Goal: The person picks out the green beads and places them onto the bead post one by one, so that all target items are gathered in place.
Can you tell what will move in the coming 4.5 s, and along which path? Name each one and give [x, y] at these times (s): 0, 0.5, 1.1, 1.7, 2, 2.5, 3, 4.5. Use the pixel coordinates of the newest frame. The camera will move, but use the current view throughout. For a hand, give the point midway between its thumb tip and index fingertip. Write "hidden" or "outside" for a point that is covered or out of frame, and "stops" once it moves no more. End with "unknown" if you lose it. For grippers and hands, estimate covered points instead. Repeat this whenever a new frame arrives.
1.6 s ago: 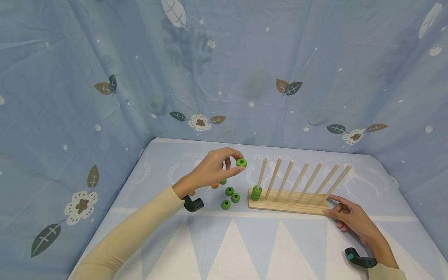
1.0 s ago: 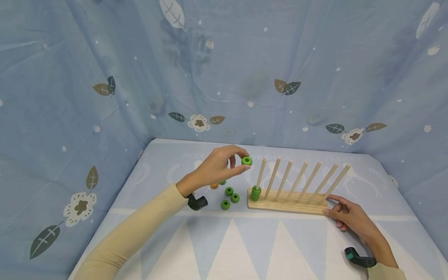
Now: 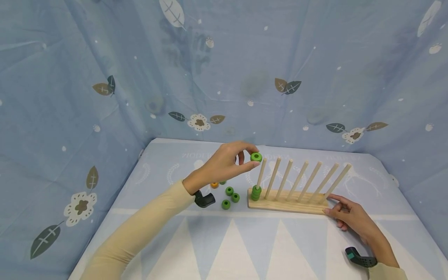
green wooden bead: [256, 157] [260, 155] [263, 156] [265, 158] [264, 160] [258, 186] stops
left hand: [256, 160] [259, 158] [263, 159] [266, 161] [264, 162] [258, 164] [247, 171] [228, 192]

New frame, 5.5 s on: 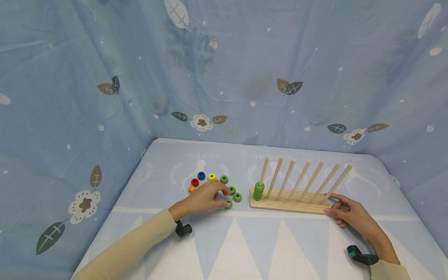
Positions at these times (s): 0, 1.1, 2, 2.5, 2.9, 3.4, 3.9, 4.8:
green wooden bead: [228, 205] [228, 203] [228, 201] [228, 201] [228, 198] [228, 196] [228, 193] [227, 189]

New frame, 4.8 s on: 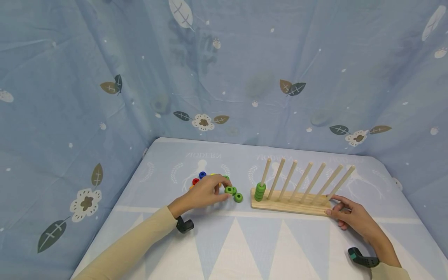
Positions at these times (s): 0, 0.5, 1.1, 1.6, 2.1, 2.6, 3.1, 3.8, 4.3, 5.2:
green wooden bead: [229, 190] [230, 187] [232, 183] [233, 180] [235, 177] [236, 174] [238, 171] [240, 169] [241, 168] [245, 165]
left hand: [229, 193] [231, 190] [233, 186] [234, 183] [235, 179] [236, 176] [239, 174] [241, 171] [241, 170] [245, 167]

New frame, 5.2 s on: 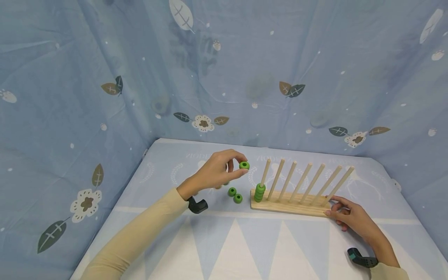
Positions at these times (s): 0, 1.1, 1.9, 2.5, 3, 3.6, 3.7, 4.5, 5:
green wooden bead: [244, 166] [252, 161] [256, 159] [261, 156] [265, 155] [268, 157] [269, 158] [262, 183] [262, 183]
left hand: [245, 167] [252, 163] [258, 161] [262, 158] [265, 158] [269, 159] [269, 159] [270, 160] [263, 162]

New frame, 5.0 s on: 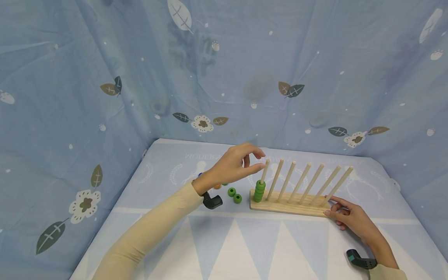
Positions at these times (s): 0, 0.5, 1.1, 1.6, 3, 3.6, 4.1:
left hand: [262, 162] [255, 166] [248, 169] [241, 172] [229, 176] [225, 177] [225, 179]

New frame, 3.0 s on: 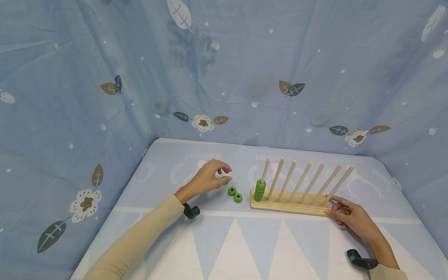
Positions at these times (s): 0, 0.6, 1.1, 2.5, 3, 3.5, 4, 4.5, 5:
green wooden bead: [225, 181] [225, 181] [225, 181] [225, 180] [225, 178] [225, 177] [224, 175] stops

